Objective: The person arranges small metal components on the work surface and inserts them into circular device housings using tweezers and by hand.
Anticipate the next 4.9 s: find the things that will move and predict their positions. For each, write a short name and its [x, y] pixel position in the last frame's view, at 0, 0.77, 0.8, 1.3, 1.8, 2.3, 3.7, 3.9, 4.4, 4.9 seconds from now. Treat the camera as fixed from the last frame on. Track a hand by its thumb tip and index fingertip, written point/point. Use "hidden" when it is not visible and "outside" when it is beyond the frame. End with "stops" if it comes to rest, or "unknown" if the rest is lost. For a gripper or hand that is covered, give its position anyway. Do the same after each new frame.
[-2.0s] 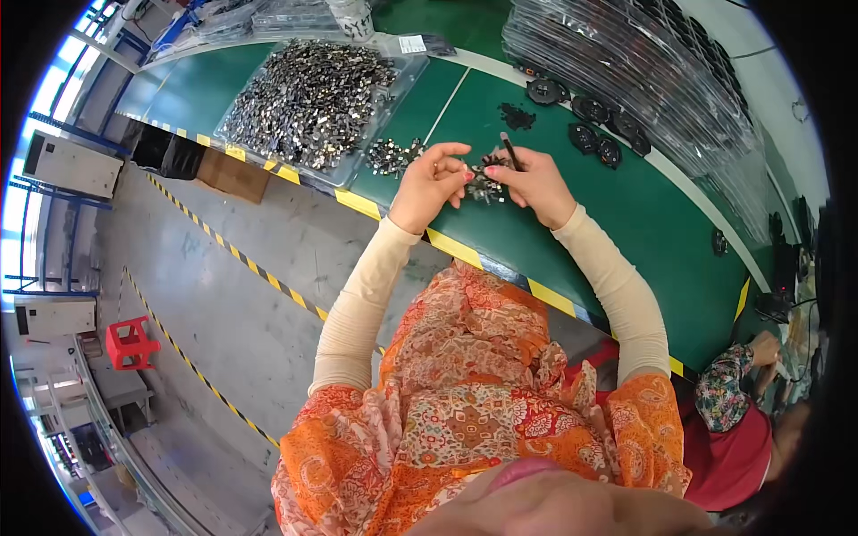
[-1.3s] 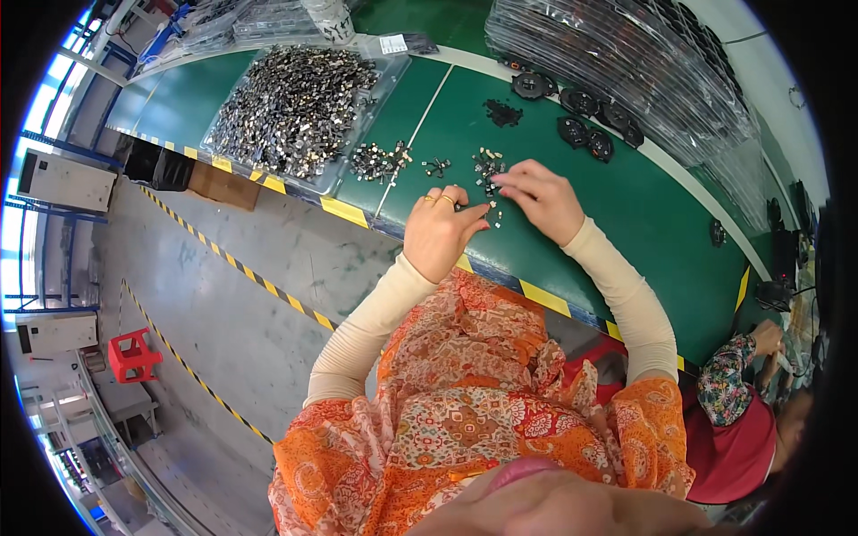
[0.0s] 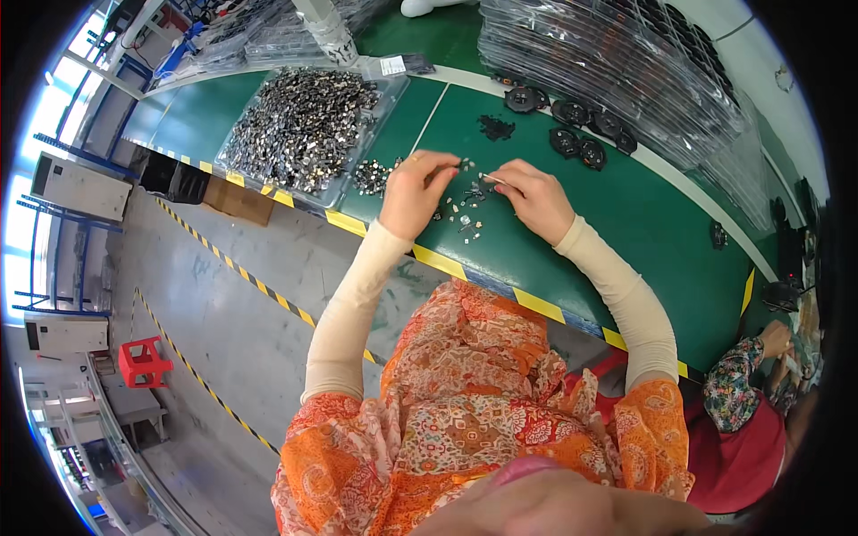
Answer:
black metal tweezers: [499, 182] [509, 193] [510, 190] [500, 198] [490, 182] [504, 177] [541, 218] stops
small branched metal component: hidden [447, 209] [447, 209] [447, 209] [447, 209] [460, 198] stops
small branched metal component: hidden [464, 229] [465, 229] hidden hidden hidden [485, 204] stops
small branched metal component: hidden [484, 182] [484, 182] [484, 182] [486, 184] [496, 179] [513, 187] stops
small branched metal component: hidden hidden hidden hidden hidden [499, 206] [486, 224] stops
left hand: [450, 173]/[453, 162] [463, 251]/[462, 232] [462, 252]/[461, 233] [473, 240]/[469, 222] [468, 229]/[464, 217] [472, 224]/[468, 215] [470, 233]/[471, 218] [441, 201]/[445, 198] [485, 263]/[490, 247] [477, 235]/[484, 219]
right hand: [499, 188]/[490, 178] [502, 190]/[500, 184] [504, 189]/[503, 183] [499, 203]/[490, 190] [493, 184]/[483, 176] [502, 183]/[491, 175] [539, 220]/[545, 216] stops

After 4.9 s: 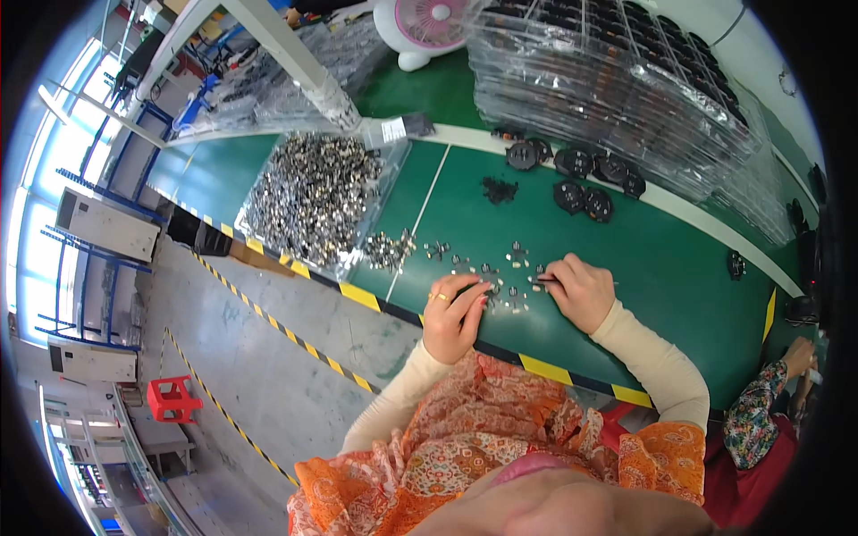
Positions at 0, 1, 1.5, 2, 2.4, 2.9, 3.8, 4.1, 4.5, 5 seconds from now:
black metal tweezers: [552, 280] [438, 346] [438, 287] [429, 305] [425, 305] [431, 306] [415, 303] [411, 304] [415, 305] [426, 305]
left hand: [485, 304]/[490, 289] [477, 319]/[480, 288] [424, 266]/[435, 249] [419, 274]/[430, 261] stops
right hand: [548, 283]/[553, 279] [456, 348]/[426, 337] [445, 371]/[430, 340] [492, 356]/[484, 322] [529, 360]/[529, 332] [533, 368]/[532, 348] [638, 388]/[644, 375] [646, 396]/[652, 388] [653, 395]/[656, 388] [667, 394]/[665, 392]

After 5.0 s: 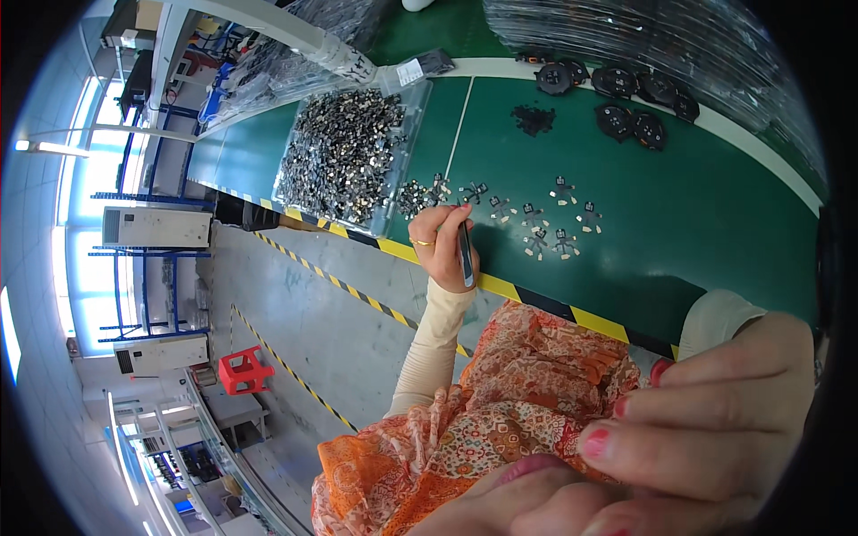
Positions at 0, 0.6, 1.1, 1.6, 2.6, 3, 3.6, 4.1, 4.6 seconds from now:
black metal tweezers: [465, 253] [474, 245] [475, 244] [476, 244] [476, 239] [479, 239] [478, 242] [477, 245] [468, 253]
right hand: [727, 385]/[725, 386] [762, 408]/[753, 412] unknown

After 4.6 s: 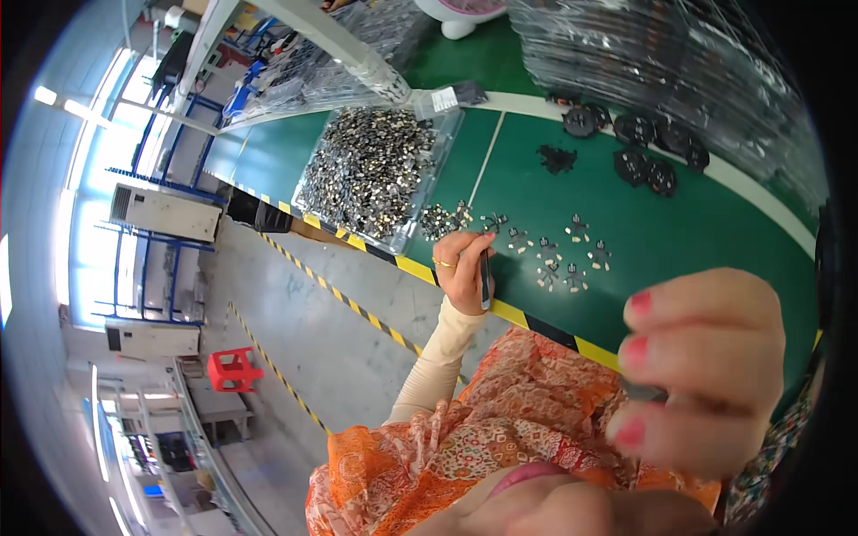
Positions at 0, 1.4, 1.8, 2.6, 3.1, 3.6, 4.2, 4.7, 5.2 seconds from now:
black metal tweezers: [485, 277] [476, 277] [484, 278] [488, 275] [484, 275] [495, 264] [585, 245] [662, 194] [654, 196]
left hand: [478, 249]/[486, 236] [475, 245]/[485, 231] [480, 247]/[488, 235] [489, 249]/[491, 235] [480, 245]/[490, 230] [488, 241]/[495, 225] [496, 244]/[498, 230] [491, 260]/[500, 248] [541, 295]/[547, 279]
right hand: [631, 410]/[620, 423] [677, 450]/[683, 423] [680, 488]/[686, 472] [646, 422]/[620, 410] [618, 533]/[626, 502] [619, 260]/[579, 272] [559, 238]/[558, 223] [667, 173]/[642, 182] [647, 177]/[626, 190]

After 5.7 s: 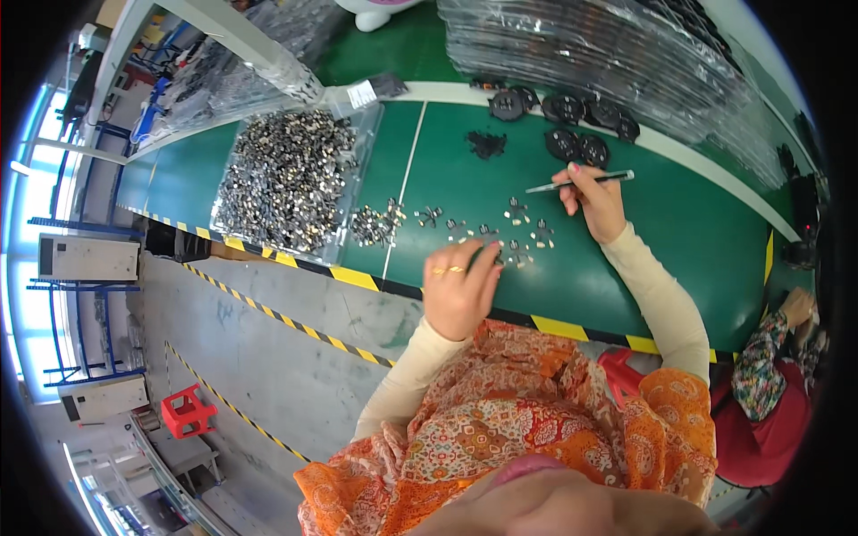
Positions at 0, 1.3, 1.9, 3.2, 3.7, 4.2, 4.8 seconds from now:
black metal tweezers: [582, 181] [580, 185] [579, 172] [553, 179] [566, 193] [560, 240] [557, 247]
small branched metal component: [516, 209] [516, 209] [516, 209] hidden [513, 234] stops
tiny black pad: hidden hidden hidden [506, 163] [514, 174] [515, 219] [511, 228]
left hand: [490, 268]/[492, 246] [458, 256]/[470, 241] [505, 242]/[513, 215] unknown
right hand: [573, 164]/[555, 181] [570, 170]/[555, 187] [570, 156]/[549, 165] [543, 183]/[528, 168] [556, 198]/[542, 183] [561, 249]/[544, 237] [557, 250]/[543, 240]

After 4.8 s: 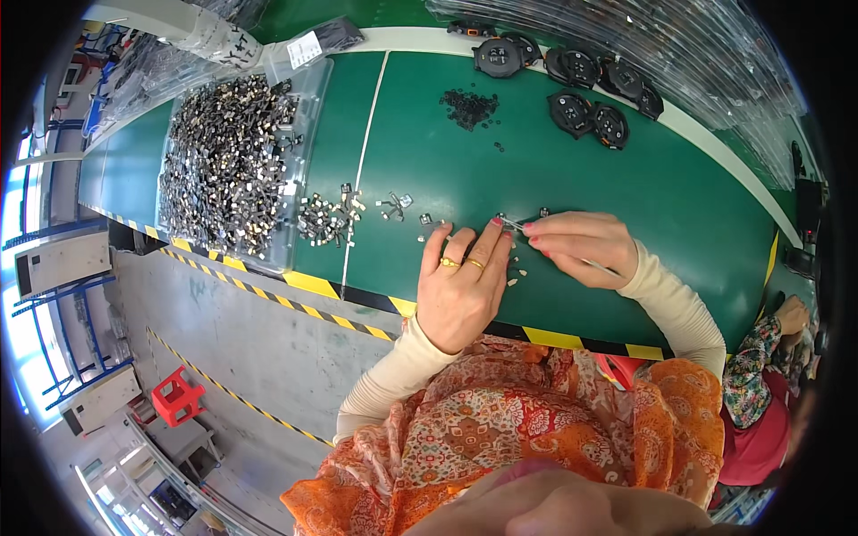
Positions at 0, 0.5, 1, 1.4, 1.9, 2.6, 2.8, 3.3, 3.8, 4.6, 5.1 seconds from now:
black metal tweezers: [556, 244] [557, 247] [562, 245] [563, 241] [566, 240] [570, 231] [577, 191] [565, 172] [529, 256] [533, 254] [538, 253]
tiny black pad: [497, 145] [497, 145] [497, 145] [497, 145] [497, 145] [497, 145] [497, 145] [499, 146] [471, 233] stops
right hand: [556, 246]/[541, 236] [551, 253]/[535, 244] [552, 246]/[537, 240] [552, 241]/[538, 235] [555, 238]/[541, 234] [555, 233]/[544, 227] [559, 195]/[544, 182] [551, 172]/[537, 158] [534, 270]/[514, 264] [534, 261]/[517, 252] [533, 260]/[519, 252]

